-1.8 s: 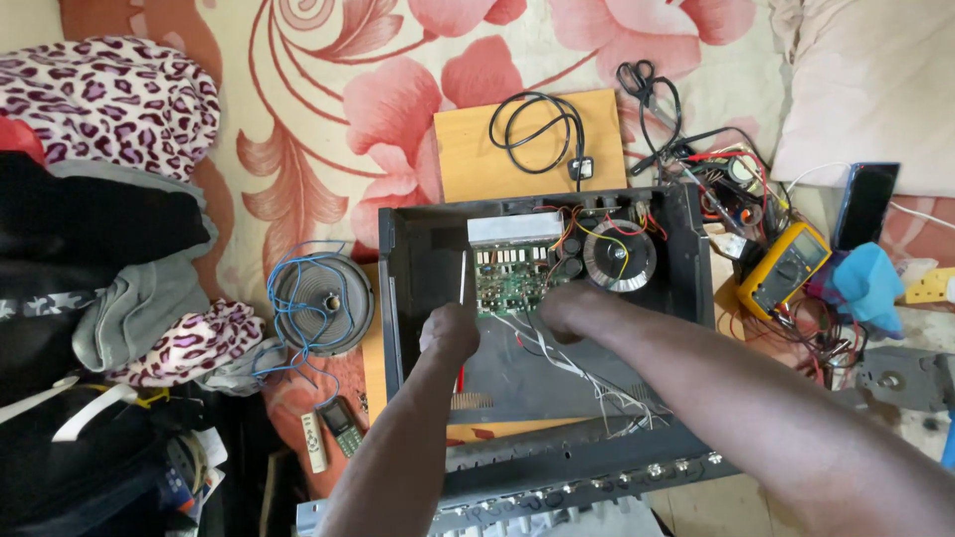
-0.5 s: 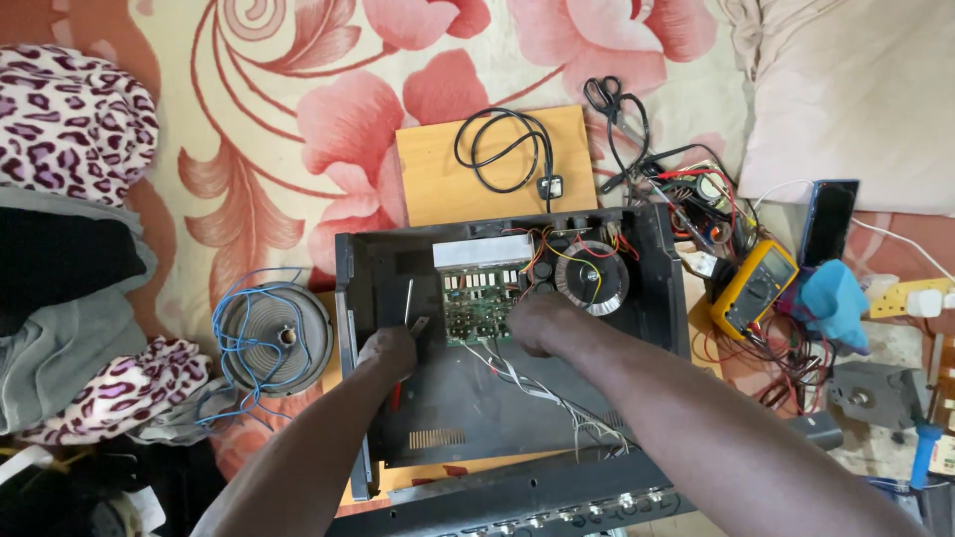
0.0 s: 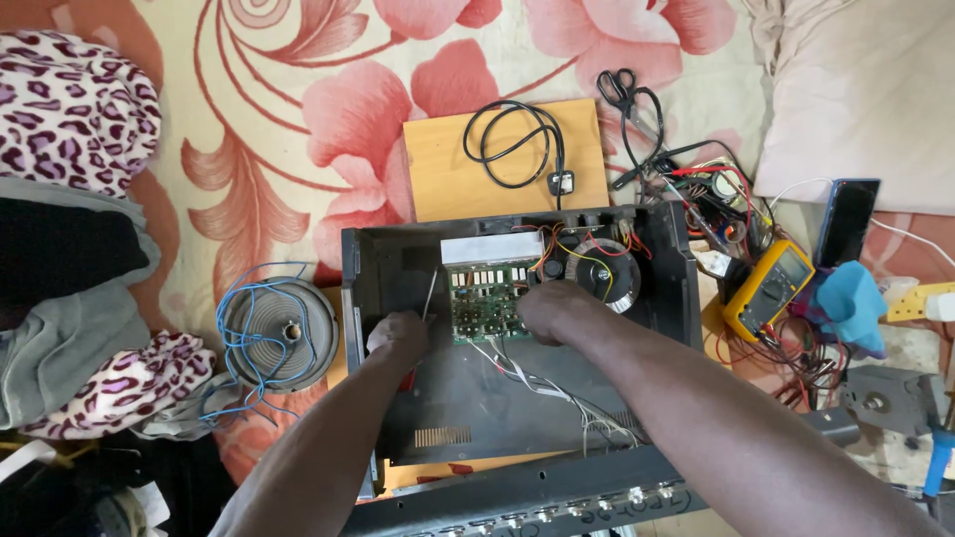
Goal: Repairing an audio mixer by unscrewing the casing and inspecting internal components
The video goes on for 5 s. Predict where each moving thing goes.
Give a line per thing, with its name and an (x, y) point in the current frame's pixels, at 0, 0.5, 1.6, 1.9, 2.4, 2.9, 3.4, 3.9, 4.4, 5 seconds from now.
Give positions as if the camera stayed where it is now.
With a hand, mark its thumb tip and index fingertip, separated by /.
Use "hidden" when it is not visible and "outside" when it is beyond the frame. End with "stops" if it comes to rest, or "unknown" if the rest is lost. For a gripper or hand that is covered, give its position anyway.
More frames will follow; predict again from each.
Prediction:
red-handled screwdriver: (422, 324) (402, 328) stops
left hand: (416, 330)/(411, 338) (455, 340)/(453, 338) (470, 477)/(436, 481) (467, 473)/(446, 477) (469, 472)/(458, 475) (470, 468)/(465, 471) (472, 464)/(476, 466) (466, 464)/(475, 472) (467, 466)/(467, 470) (474, 464)/(457, 478)
right hand: (547, 324)/(547, 330) (552, 350)/(561, 336) (577, 403)/(586, 406) (594, 385)/(613, 388) (575, 370)/(570, 370) (593, 371)/(595, 363) (575, 380)/(588, 370) (554, 359)/(563, 379) (559, 376)/(573, 377) (539, 396)/(536, 400)

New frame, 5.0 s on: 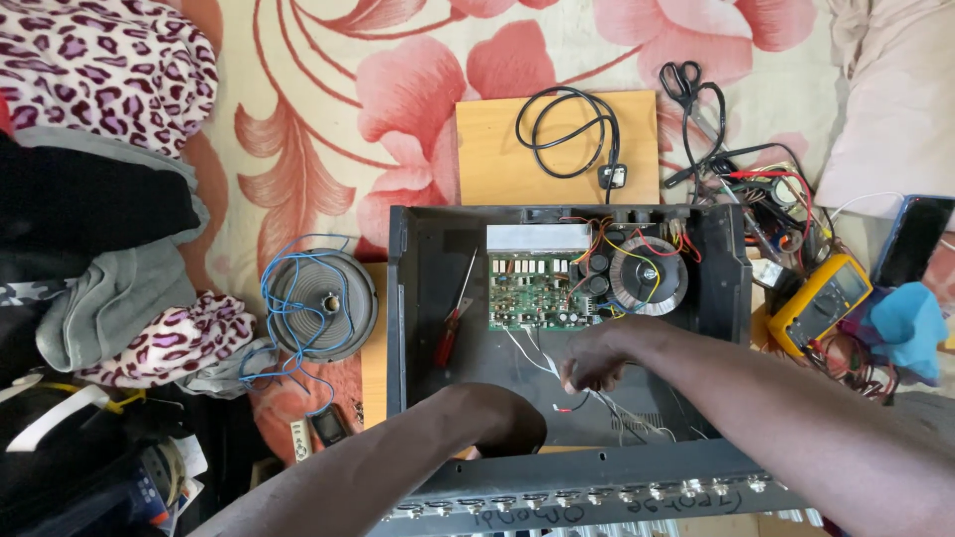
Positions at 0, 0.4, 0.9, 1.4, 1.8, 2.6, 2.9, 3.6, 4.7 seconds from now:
mixer control panel with knobs and circuit boards: (567, 489) (565, 485) (565, 485) (569, 490) (568, 487) (576, 474) (567, 476) (562, 446) (564, 443)
left hand: (518, 449)/(498, 461) (509, 448)/(496, 460) (489, 454)/(504, 466) (507, 451)/(511, 460) (520, 442)/(512, 453) (508, 431)/(512, 428) (530, 432)/(511, 435) (518, 411)/(512, 427) (521, 346)/(511, 349)
right hand: (578, 388)/(573, 392) (579, 373)/(580, 380) (568, 351)/(565, 351) (601, 395)/(584, 372) (640, 344)/(641, 337) (585, 322)/(596, 333) (571, 296)/(565, 298) (567, 296)/(557, 303) (548, 310)/(554, 308)

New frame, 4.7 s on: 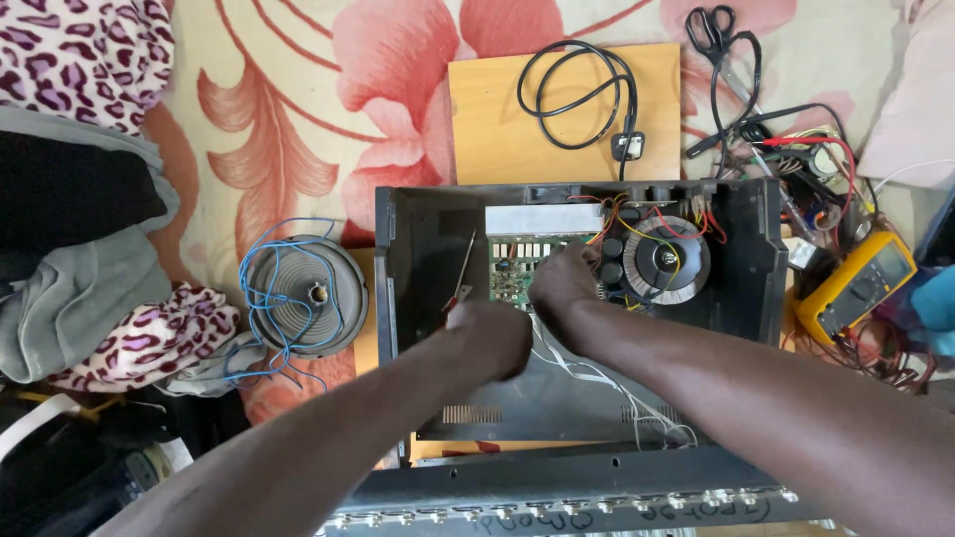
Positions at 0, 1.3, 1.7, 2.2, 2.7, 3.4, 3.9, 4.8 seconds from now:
bundle of white connector cables: (585, 371) (592, 377) (594, 377) (590, 379) (593, 370) (590, 373) (584, 373) (603, 383)
left hand: (527, 340)/(515, 341) (515, 294)/(519, 296) (508, 290)/(514, 294) (505, 299)/(506, 303) (505, 293)/(505, 296) (514, 289)/(501, 291) (497, 296)/(493, 294) (501, 292)/(498, 291)
right hand: (556, 296)/(562, 293) (540, 319)/(536, 325) (536, 324)/(547, 313) (540, 329)/(535, 319) (535, 325)/(538, 325) (529, 317)/(532, 321) (523, 309)/(544, 307) (519, 345)/(518, 317)

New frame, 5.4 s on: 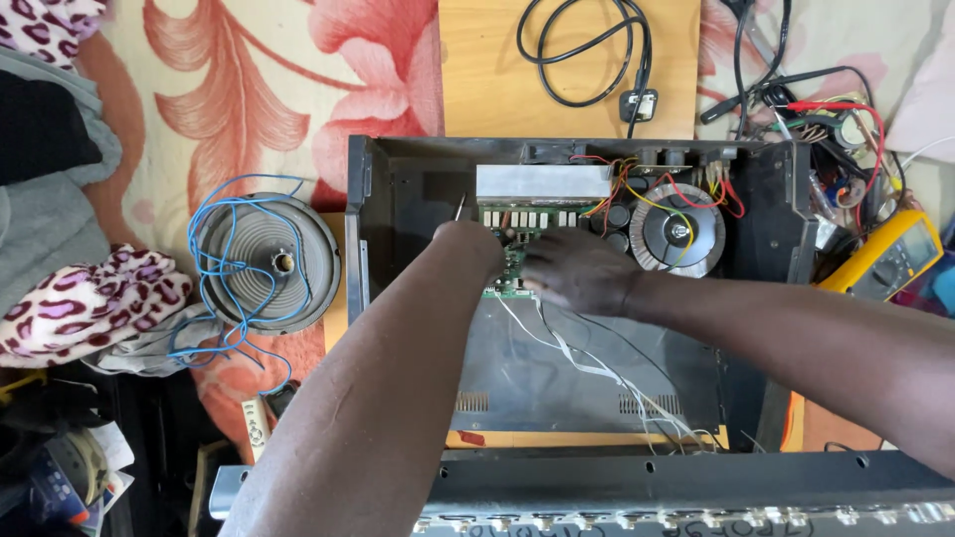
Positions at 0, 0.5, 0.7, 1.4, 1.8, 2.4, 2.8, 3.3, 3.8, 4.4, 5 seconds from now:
bundle of white connector cables: (589, 364) (603, 371) (599, 369) (592, 365) (588, 365) (589, 362) (593, 364) (593, 356) (593, 362) (589, 396) (590, 420)
right hand: (527, 285)/(523, 269) (509, 302)/(511, 287) (504, 300)/(510, 293) (502, 289)/(516, 289) (536, 255)/(545, 259) (542, 290)/(540, 284) (544, 283)/(542, 283) (550, 272)/(539, 274) (538, 276)/(540, 274) (550, 289)/(557, 298) (609, 399)/(598, 397)

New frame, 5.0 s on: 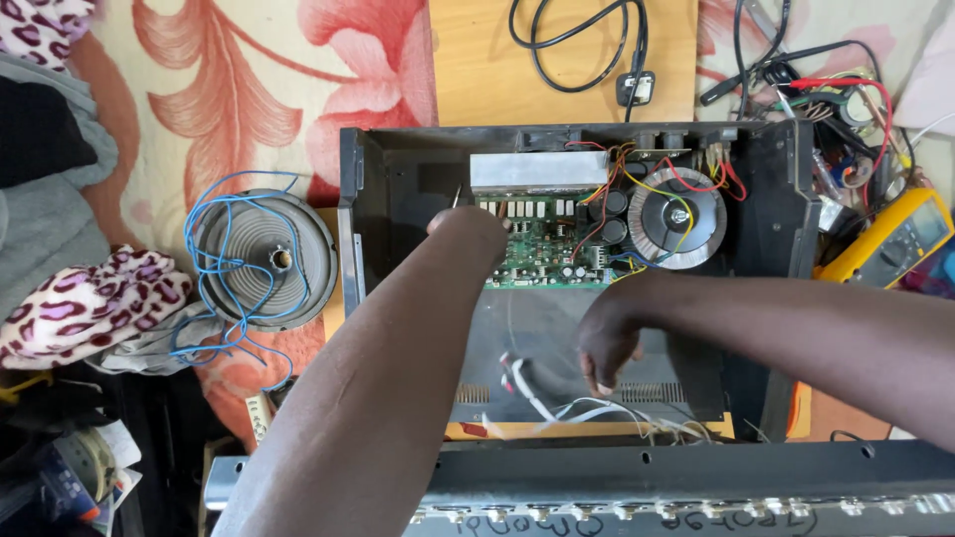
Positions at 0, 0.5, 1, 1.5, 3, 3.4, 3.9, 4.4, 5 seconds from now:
mixer control panel with knobs and circuit boards: (597, 492) (597, 492) (597, 492) (597, 492) (613, 434) (610, 435) (634, 492) outside outside
left hand: (491, 249)/(481, 250) (485, 259)/(479, 254) (476, 269)/(477, 264) (483, 262)/(488, 255) (584, 305)/(556, 314) (529, 262)/(490, 286) (497, 297)/(479, 296) (644, 495)/(558, 417) (748, 494)/(582, 415)
right hand: (610, 387)/(600, 385) (635, 324)/(651, 321) (594, 278)/(611, 282) (580, 321)/(599, 333) (669, 282)/(664, 302) (669, 267)/(712, 283) (757, 263)/(792, 283) outside/(767, 397) (913, 307)/outside

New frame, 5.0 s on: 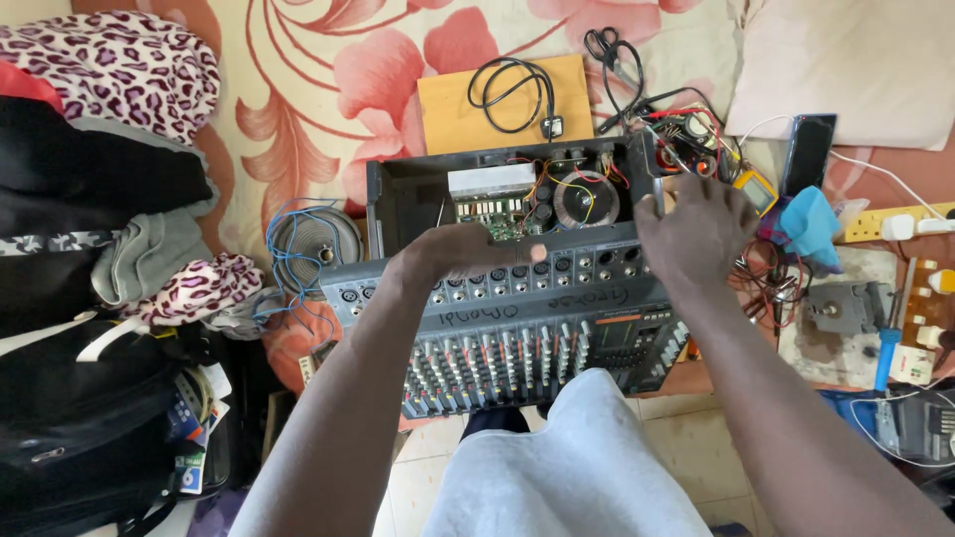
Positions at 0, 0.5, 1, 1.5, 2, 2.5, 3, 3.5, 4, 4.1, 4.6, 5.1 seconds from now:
mixer control panel with knobs and circuit boards: (522, 321) (527, 318) (520, 338) (530, 375) (545, 419) (553, 420) (567, 430) (549, 428) (550, 423) (549, 419) (561, 442) (581, 454)
left hand: (541, 257)/(493, 271) (479, 225)/(448, 262) (351, 260)/(358, 276) (324, 307)/(343, 322) (265, 348)/(274, 387) (295, 384)/(317, 404) (362, 424)/(368, 400) (378, 499)/(398, 463) (610, 488)/(635, 394) (622, 491)/(640, 400) (673, 508)/(671, 428) (700, 526)/(679, 466)
right hand: (646, 202)/(672, 194) (666, 214)/(685, 217) (693, 225)/(705, 230) (745, 261)/(742, 301) (831, 250)/(844, 305) (816, 287)/(818, 314) (819, 295)/(820, 304) (802, 282)/(795, 292) (801, 284)/(788, 331) (798, 287)/(779, 329) (593, 308)/(595, 305) (552, 321)/(553, 285)

